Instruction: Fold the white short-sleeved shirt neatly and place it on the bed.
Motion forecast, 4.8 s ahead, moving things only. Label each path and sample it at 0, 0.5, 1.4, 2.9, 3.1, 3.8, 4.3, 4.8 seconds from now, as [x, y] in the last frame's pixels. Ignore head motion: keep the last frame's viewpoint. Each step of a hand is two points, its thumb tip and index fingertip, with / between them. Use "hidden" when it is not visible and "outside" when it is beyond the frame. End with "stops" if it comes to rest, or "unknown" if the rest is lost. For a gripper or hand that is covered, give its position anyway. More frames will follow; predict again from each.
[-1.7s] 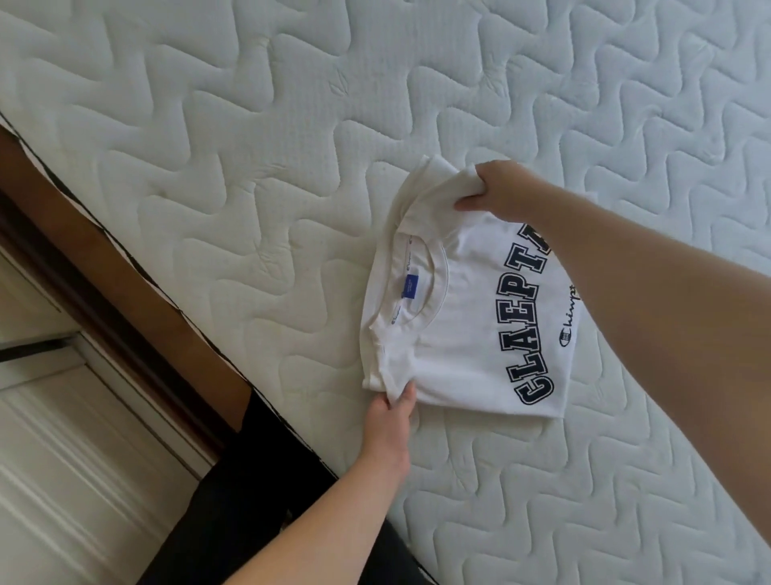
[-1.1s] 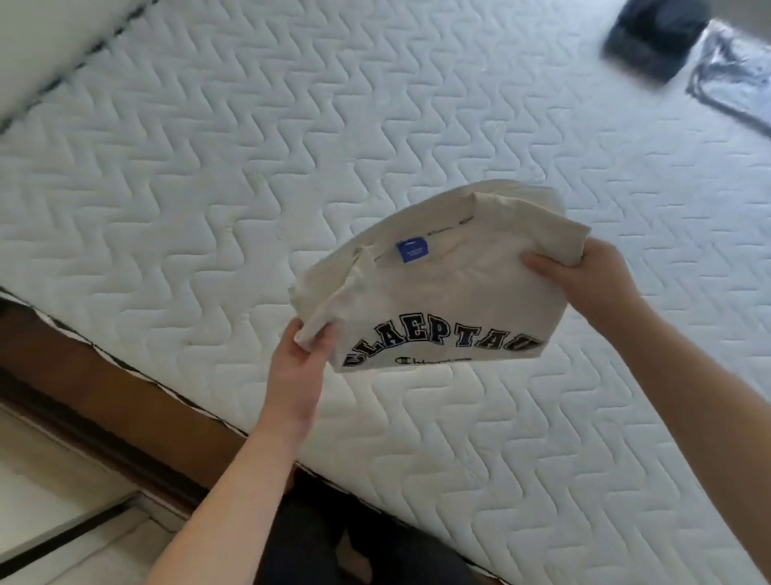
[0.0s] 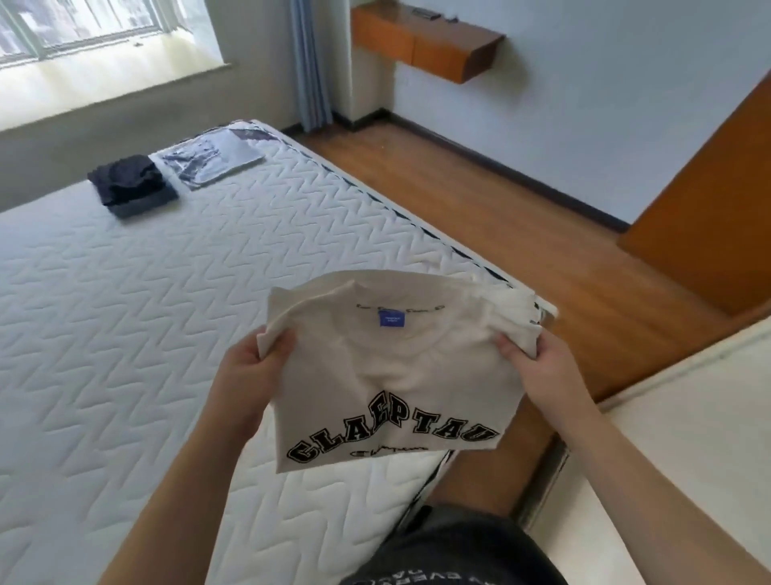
white T-shirt with black lettering: [395, 374] [499, 353] [608, 254] [599, 153] [597, 150] [613, 106] [594, 82] [525, 64]
left hand: [291, 334]/[301, 341] [429, 283]/[428, 298] [572, 204]/[549, 226] [566, 136]/[563, 149] [565, 132]/[560, 147] [580, 94]/[585, 95] [562, 71]/[564, 70] [498, 53]/[496, 60]
right hand: [493, 331]/[493, 325] [599, 320]/[596, 325] [674, 246]/[677, 250] [623, 138]/[621, 140] [619, 134]/[620, 135] [629, 93]/[631, 99] [603, 62]/[600, 64] [536, 45]/[535, 51]

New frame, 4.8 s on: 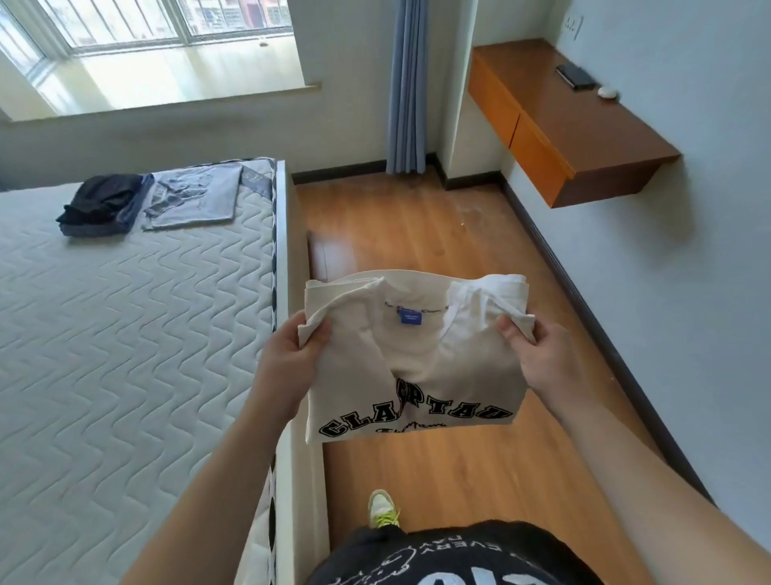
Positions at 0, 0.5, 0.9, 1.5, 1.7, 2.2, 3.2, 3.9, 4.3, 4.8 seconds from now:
white T-shirt with black lettering: [413, 359] [422, 232] [414, 155] [331, 105] [317, 94] [292, 78] [220, 111] [201, 133] [191, 159] [196, 187]
left hand: [329, 320]/[334, 327] [359, 193]/[355, 211] [358, 137]/[361, 144] [283, 93]/[286, 96] [272, 82]/[276, 88] [254, 81]/[256, 83] [187, 121]/[188, 117] [182, 150]/[186, 148] [161, 182]/[164, 181] [149, 213]/[149, 213]
right hand: [500, 313]/[495, 323] [487, 196]/[485, 203] [462, 117]/[461, 125] [364, 75]/[362, 76] [346, 63]/[342, 60] [310, 45]/[306, 45] [221, 77]/[219, 78] [201, 108]/[200, 109] [188, 131]/[187, 132] [170, 155]/[178, 163]

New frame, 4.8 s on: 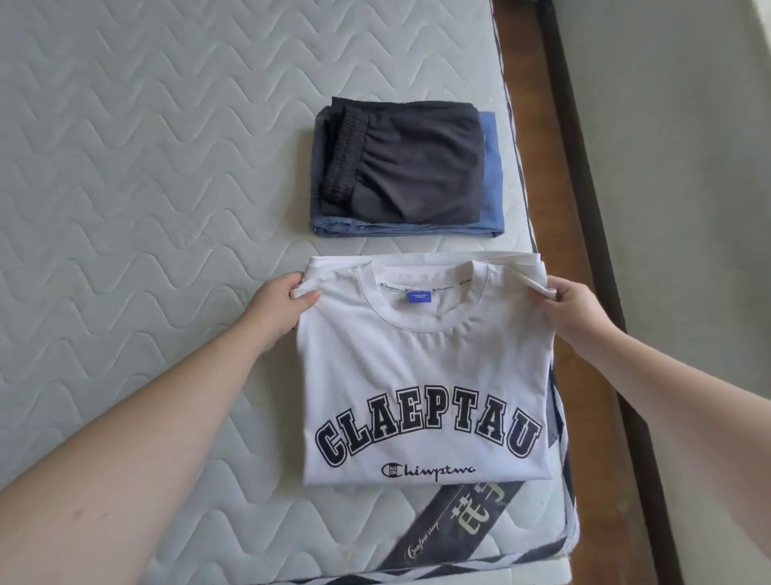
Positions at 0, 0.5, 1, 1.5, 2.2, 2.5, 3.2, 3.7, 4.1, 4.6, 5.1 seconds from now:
left hand: [317, 293]/[318, 292] [319, 259]/[313, 258] [318, 330]/[303, 332] [319, 447]/[310, 454] [304, 459]/[290, 456] [400, 419]/[390, 384] [385, 433]/[356, 397] [368, 325]/[345, 288] [372, 315]/[348, 273] [364, 309]/[337, 273] [389, 408]/[368, 373]
right hand: [532, 295]/[527, 304] [509, 267]/[511, 275] [519, 346]/[536, 340] [515, 448]/[532, 456] [539, 449]/[555, 455] [432, 430]/[437, 392] [461, 436]/[497, 393] [445, 330]/[463, 293] [436, 308]/[457, 272] [462, 300]/[488, 268] [445, 414]/[456, 376]

